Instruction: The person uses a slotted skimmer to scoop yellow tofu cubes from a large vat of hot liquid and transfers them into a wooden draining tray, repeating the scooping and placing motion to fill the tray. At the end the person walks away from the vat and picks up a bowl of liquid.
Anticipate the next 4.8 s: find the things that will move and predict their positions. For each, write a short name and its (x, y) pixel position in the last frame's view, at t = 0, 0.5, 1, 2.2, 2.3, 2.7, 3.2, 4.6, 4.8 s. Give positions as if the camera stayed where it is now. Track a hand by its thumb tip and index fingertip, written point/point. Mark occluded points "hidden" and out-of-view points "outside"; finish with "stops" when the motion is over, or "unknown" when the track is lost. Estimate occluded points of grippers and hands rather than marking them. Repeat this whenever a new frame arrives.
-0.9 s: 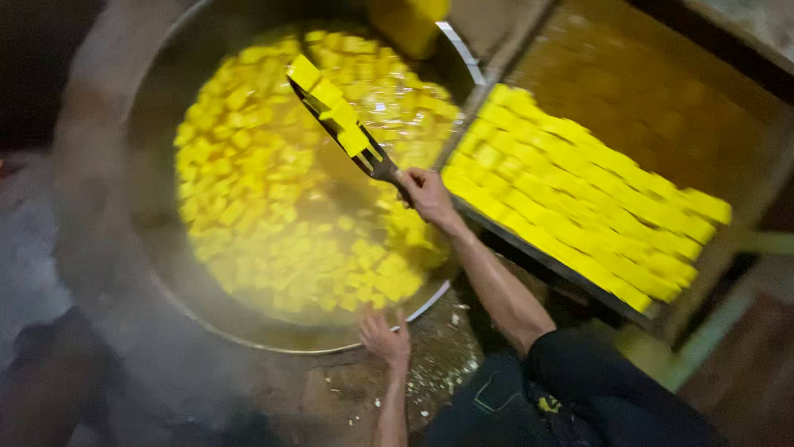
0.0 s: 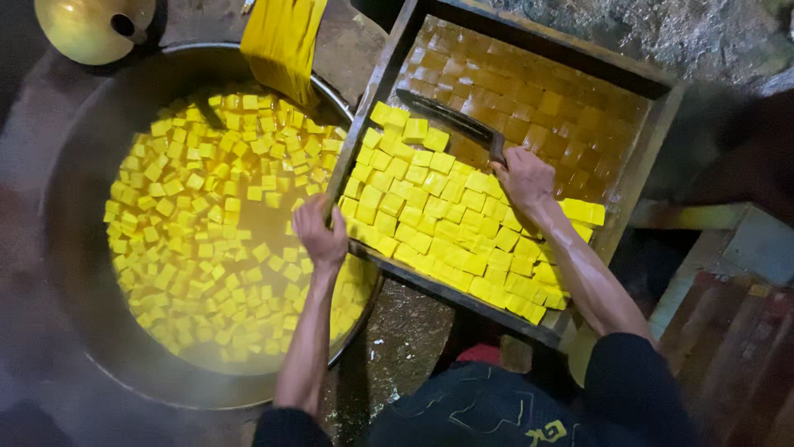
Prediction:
dark slotted skimmer: (457, 122) (477, 155) (341, 183) (274, 229) (265, 228) (261, 203) (505, 151) (407, 259) (461, 251)
scoopful of yellow tofu cubes: (414, 129) (427, 142) hidden hidden hidden hidden hidden hidden hidden
scoopful of yellow tofu cubes: hidden hidden hidden hidden (237, 220) (226, 186) (472, 128) (464, 154) (464, 154)
left hand: (336, 207)/(329, 195) (390, 119)/(402, 101) (309, 310)/(293, 299) (356, 336)/(336, 328) (352, 336)/(333, 328) (339, 337)/(319, 332) (316, 341)/(301, 336) (313, 320)/(305, 311) (317, 299)/(312, 289)
right hand: (489, 167)/(505, 163) (515, 203)/(528, 195) (396, 238)/(396, 237) (285, 238)/(301, 230) (275, 242)/(292, 237) (307, 229)/(312, 230) (545, 184)/(558, 178) (446, 306)/(449, 302) (480, 301)/(488, 299)

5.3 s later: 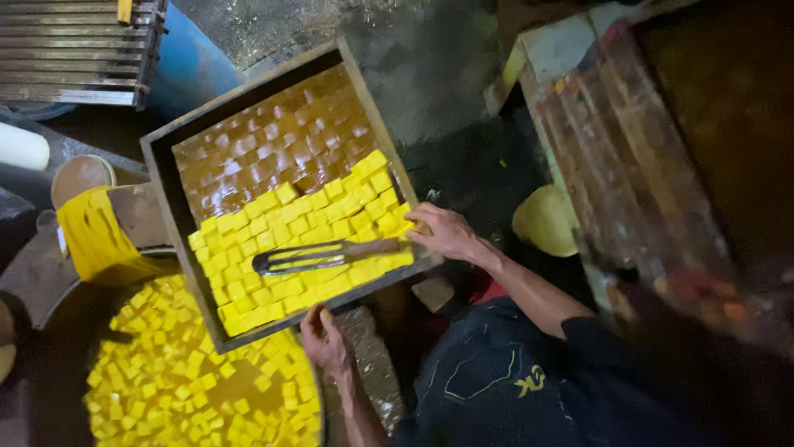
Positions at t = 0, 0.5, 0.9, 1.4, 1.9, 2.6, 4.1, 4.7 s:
left hand: (323, 311)/(319, 305) (457, 154)/(451, 148) (492, 83)/(485, 78) outside outside outside outside (10, 22)/(25, 25)
right hand: (410, 234)/(409, 217) (629, 62)/(633, 84) outside outside outside outside outside outside

